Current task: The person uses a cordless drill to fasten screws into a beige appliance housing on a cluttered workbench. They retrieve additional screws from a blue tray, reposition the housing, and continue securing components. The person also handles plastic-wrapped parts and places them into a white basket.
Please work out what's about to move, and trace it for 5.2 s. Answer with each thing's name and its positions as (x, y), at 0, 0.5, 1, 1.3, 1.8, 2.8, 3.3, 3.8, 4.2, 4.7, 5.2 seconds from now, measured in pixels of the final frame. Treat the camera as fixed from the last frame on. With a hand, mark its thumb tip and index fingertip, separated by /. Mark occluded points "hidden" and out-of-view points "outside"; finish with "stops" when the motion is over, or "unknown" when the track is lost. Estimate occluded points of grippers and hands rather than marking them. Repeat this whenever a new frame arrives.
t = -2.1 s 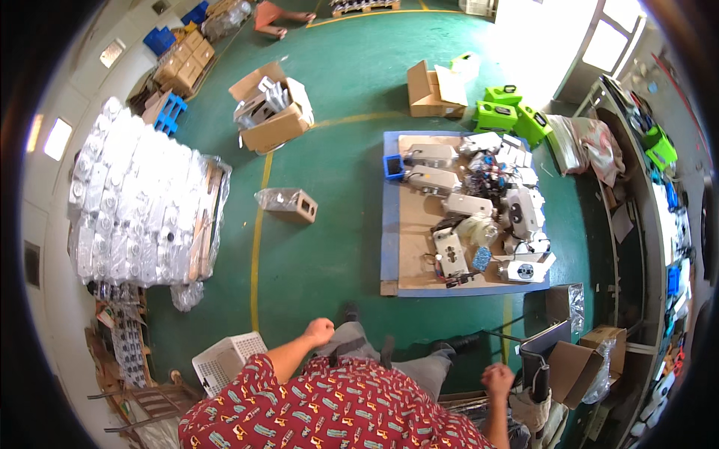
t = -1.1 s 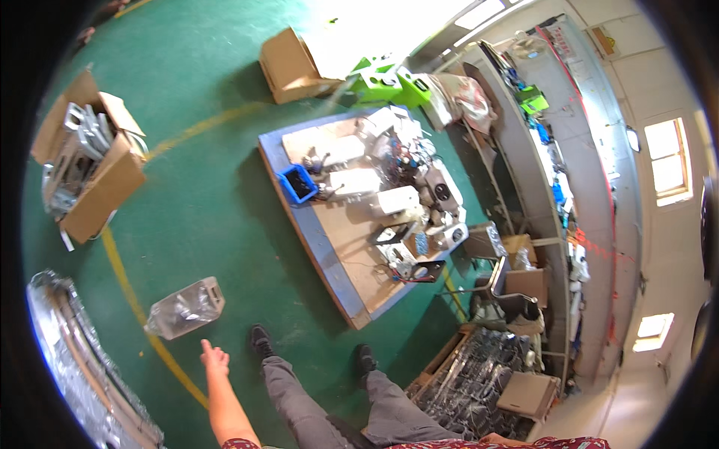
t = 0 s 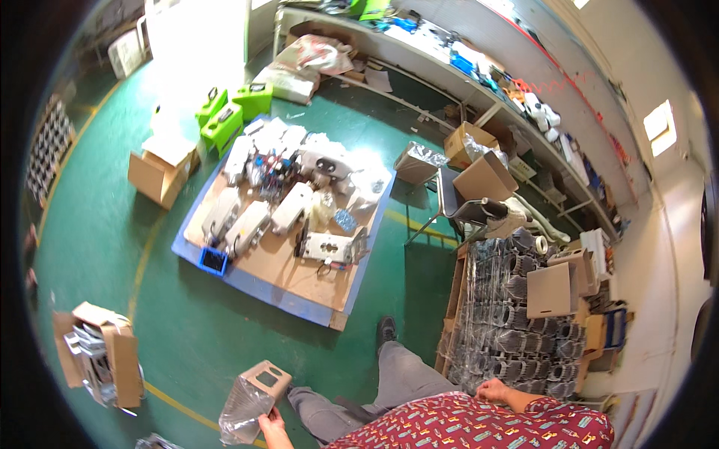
plastic-wrapped beige housing: (254, 402) (278, 343) (350, 183) (378, 112) (416, 56) (432, 139) (444, 152) stops
beige housing with window fitted: (485, 180) (485, 180) (485, 180) (485, 180) (485, 180) (482, 180) (485, 180) (505, 177) (548, 186) (581, 262) (549, 343)
left hand: (260, 410)/(261, 402) (275, 363)/(275, 353) (328, 214)/(326, 210) (353, 131)/(350, 131) (390, 62)/(391, 62) (418, 146)/(415, 148) (414, 144)/(412, 147) (388, 122)/(387, 119) (427, 130)/(425, 132) (437, 142)/(437, 147) (465, 191)/(463, 194)
right hand: (479, 389)/(475, 392) (490, 221)/(492, 212) (484, 209)/(482, 214) (473, 218)/(471, 221) (470, 211)/(466, 215) (469, 201)/(465, 205) (467, 200)/(466, 204) (485, 191)/(482, 195) (528, 198)/(525, 200) (562, 289)/(557, 304) (527, 368)/(522, 374)

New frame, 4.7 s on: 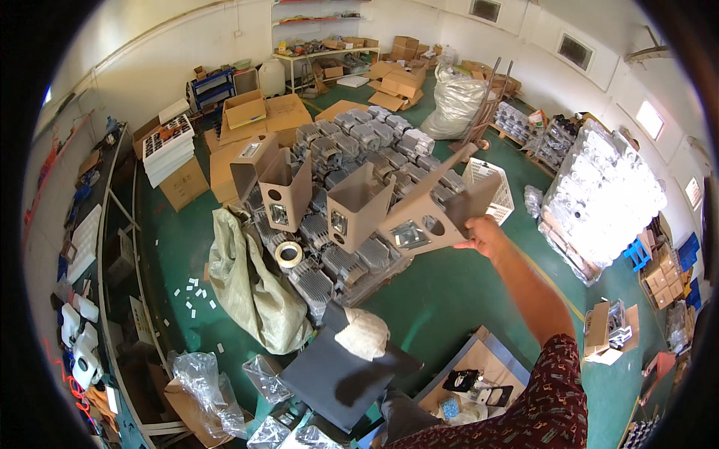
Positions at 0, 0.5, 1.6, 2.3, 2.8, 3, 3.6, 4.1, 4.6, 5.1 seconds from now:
beige housing with window fitted: (436, 211) (432, 187) (387, 212) (387, 212) (387, 212) (387, 212) (387, 212) hidden hidden hidden
beige housing with two cutouts: (325, 442) (325, 442) (325, 442) (332, 441) (329, 442) outside outside hidden hidden hidden
plastic-wrapped beige housing: hidden hidden hidden (334, 438) (332, 435) (323, 439) outside hidden hidden hidden
left hand: outside (329, 389)/(324, 386) outside outside outside outside outside unknown
right hand: (465, 222)/(463, 216) (448, 193)/(449, 193) (430, 233)/(426, 245) (347, 440)/(355, 434) (343, 435)/(344, 434) (338, 442)/(339, 440) outside outside unknown

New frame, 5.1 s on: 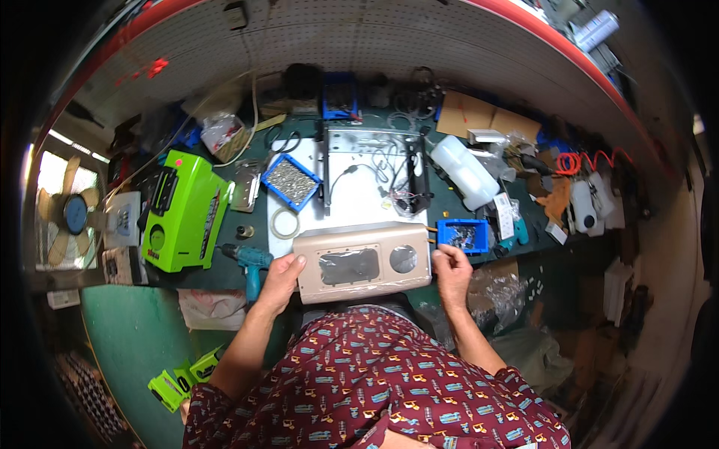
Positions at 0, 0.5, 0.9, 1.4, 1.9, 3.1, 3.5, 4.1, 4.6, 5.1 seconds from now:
beige housing with two cutouts: (362, 263) (363, 274) (365, 289) (377, 275) (324, 275) (328, 267) (315, 267) (334, 272) (338, 290) (295, 274)
plastic-wrapped beige housing: hidden hidden hidden (343, 231) (319, 256) (324, 247) (305, 245) (333, 243) (350, 242) (390, 220)
left hand: (303, 257)/(314, 258) (307, 279)/(319, 280) (316, 286)/(323, 284) (345, 290)/(328, 290) (259, 303)/(258, 297) (338, 212)/(342, 188) (253, 265)/(241, 249) (278, 274)/(274, 259) (286, 283)/(281, 269) (248, 284)/(252, 280)
right hand: (437, 252)/(438, 249) (428, 252)/(418, 258) (424, 286)/(409, 293) (407, 276)/(398, 272) (360, 285)/(369, 264) (363, 284)/(363, 270) (362, 250)/(379, 243) (384, 228)/(391, 229) (395, 228)/(394, 229) (458, 232)/(455, 228)

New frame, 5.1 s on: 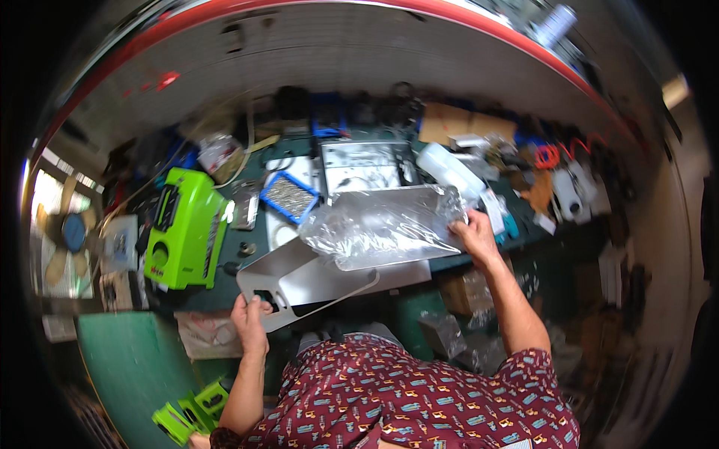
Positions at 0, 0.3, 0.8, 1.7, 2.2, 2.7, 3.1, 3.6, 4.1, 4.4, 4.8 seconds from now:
beige housing with two cutouts: (303, 283) (308, 269) (310, 251) (310, 238) (277, 221) (307, 245) (340, 245) (341, 255) (348, 261) (358, 263) (358, 263)
plastic-wrapped beige housing: (388, 227) (439, 230) (536, 283) (484, 404) (478, 414) hidden hidden hidden hidden hidden hidden
left hand: (257, 297)/(259, 293) (250, 285)/(251, 284) (254, 247)/(258, 254) (334, 236)/(321, 232) (240, 234)/(229, 237) (267, 267)/(266, 262) (309, 260)/(312, 251) (395, 259)/(379, 250) (284, 226)/(276, 219) (262, 227)/(237, 200) (235, 214)/(226, 206)
right hand: (454, 227)/(451, 224) (512, 246)/(509, 242) (572, 325)/(570, 323) (466, 426)/(466, 427) (465, 432)/(460, 435) (474, 300)/(474, 293) (414, 279)/(411, 273) (428, 247)/(422, 249) (406, 242)/(401, 250) (429, 246)/(423, 247) (443, 246)/(438, 244)

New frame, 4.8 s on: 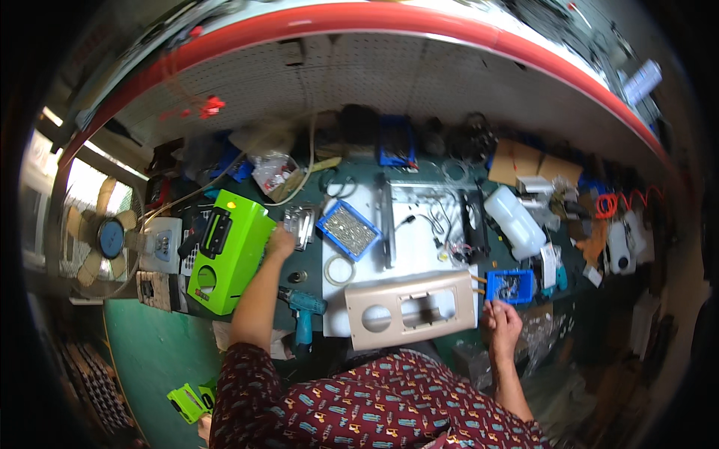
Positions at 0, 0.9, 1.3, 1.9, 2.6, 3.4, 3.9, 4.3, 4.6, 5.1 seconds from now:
clear plastic window cover: (297, 227) (437, 305) (435, 306) (427, 303) stops
handful of small screws: hidden hidden hidden (331, 229) (377, 243) (413, 307) (418, 337) (417, 327) stops
left hand: (287, 234)/(278, 224) (409, 304)/(409, 268) (402, 305)/(399, 272) (333, 239)/(334, 235) (382, 250)/(383, 245) (411, 317)/(416, 308) (415, 340)/(414, 334) (412, 335)/(418, 326) (418, 335)/(424, 326) (417, 337)/(415, 331)
right hand: (496, 304)/(491, 300) (439, 300)/(434, 289) (482, 293)/(480, 290) (483, 310)/(480, 309) (442, 274)/(422, 272) (417, 309)/(404, 302) (420, 332)/(405, 333) (424, 312)/(406, 313) stops

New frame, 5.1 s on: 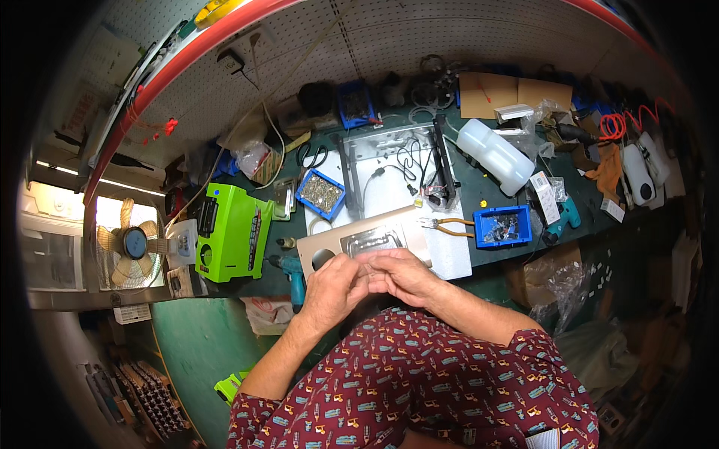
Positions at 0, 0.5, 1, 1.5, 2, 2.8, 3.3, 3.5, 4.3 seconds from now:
handful of small screws: (370, 274) (371, 275) (375, 273) (380, 271) (381, 271) (396, 262) hidden hidden hidden
left hand: (365, 280)/(359, 273) (363, 276)/(359, 273) (335, 244)/(332, 245) (339, 241)/(333, 242) (334, 237)/(329, 228) (392, 268)/(390, 261) (391, 258)/(384, 253) (396, 261)/(390, 255) (394, 252)/(386, 255)
right hand: (373, 257)/(357, 260) (373, 258)/(356, 260) (375, 257)/(361, 257) (379, 257)/(370, 252) (382, 254)/(372, 253) (397, 248)/(380, 247) (425, 243)/(423, 249) (408, 242)/(410, 246) (414, 229)/(408, 241)

